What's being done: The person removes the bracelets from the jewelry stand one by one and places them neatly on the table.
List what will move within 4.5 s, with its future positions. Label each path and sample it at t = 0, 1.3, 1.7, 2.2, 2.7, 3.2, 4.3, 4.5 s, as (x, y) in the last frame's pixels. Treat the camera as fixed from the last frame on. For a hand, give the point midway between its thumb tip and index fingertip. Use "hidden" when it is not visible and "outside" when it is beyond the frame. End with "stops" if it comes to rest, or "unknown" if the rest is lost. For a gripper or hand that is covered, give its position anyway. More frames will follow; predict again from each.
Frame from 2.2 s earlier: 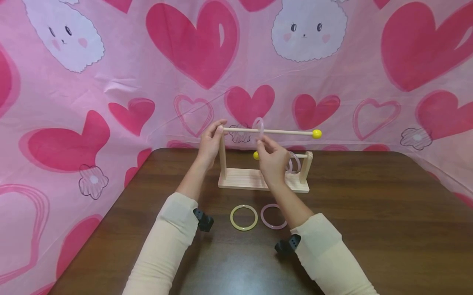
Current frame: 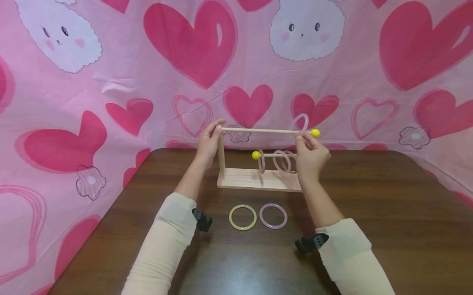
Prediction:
translucent pale pink bracelet: (301, 126) (319, 133) (318, 139) (319, 147) (314, 158) (312, 171) (311, 210) (311, 213)
right hand: (301, 132) (318, 136) (324, 142) (329, 149) (329, 160) (328, 170) (323, 204) (322, 207)

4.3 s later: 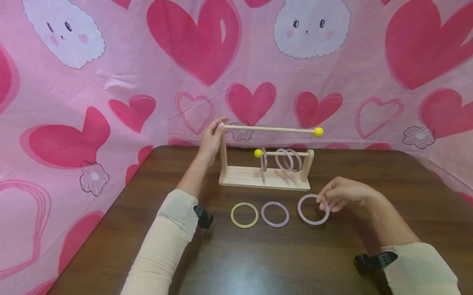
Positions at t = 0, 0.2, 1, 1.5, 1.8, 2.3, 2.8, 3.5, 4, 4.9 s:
right hand: (325, 203) (324, 206) (322, 206) (322, 206) (322, 204) (315, 200) (299, 197) (282, 170) (270, 163) (262, 163)

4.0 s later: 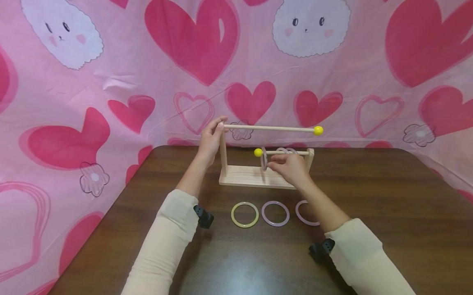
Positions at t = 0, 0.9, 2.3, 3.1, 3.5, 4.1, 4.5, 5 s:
translucent mauve bracelet: (264, 159) (264, 159) (256, 154) (256, 153) (258, 154) (262, 155) (267, 155) (280, 151)
right hand: (270, 162) (262, 162) (263, 156) (264, 157) (268, 157) (271, 159) (277, 159) (291, 155)

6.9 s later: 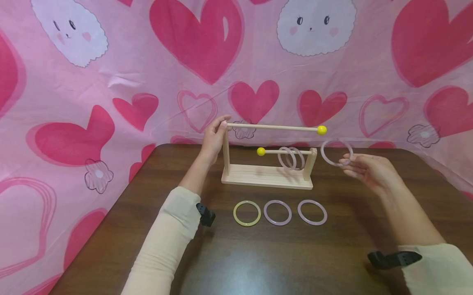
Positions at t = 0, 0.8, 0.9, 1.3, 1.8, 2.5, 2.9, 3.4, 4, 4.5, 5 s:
translucent mauve bracelet: (337, 152) (347, 175) (347, 177) (352, 192) (352, 208) (348, 209) (348, 210) (350, 210) (349, 211) (346, 214) (346, 214)
right hand: (350, 158) (363, 179) (365, 181) (368, 193) (368, 208) (364, 209) (363, 209) (366, 210) (367, 210) (368, 207) (356, 183)

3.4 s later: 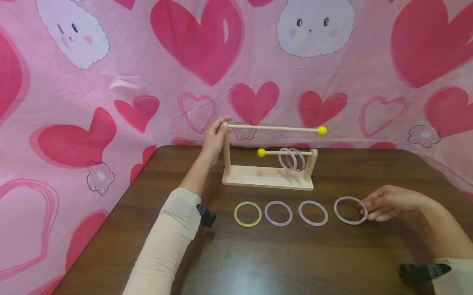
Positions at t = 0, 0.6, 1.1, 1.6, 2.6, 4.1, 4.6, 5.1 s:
right hand: (367, 210) (368, 211) (369, 207) (356, 184) (313, 161) (293, 161) (292, 161) (288, 159)

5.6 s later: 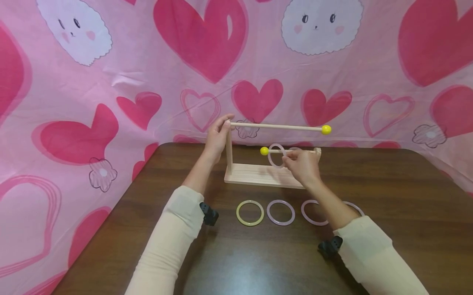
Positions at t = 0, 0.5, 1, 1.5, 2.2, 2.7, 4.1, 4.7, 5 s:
translucent pale pink bracelet: (276, 156) (272, 155) (267, 156) (267, 158) (281, 157) (290, 157) (313, 157) (325, 161) (331, 162)
right hand: (286, 157) (281, 157) (277, 156) (279, 159) (293, 159) (301, 159) (325, 160) (336, 165) (344, 166)

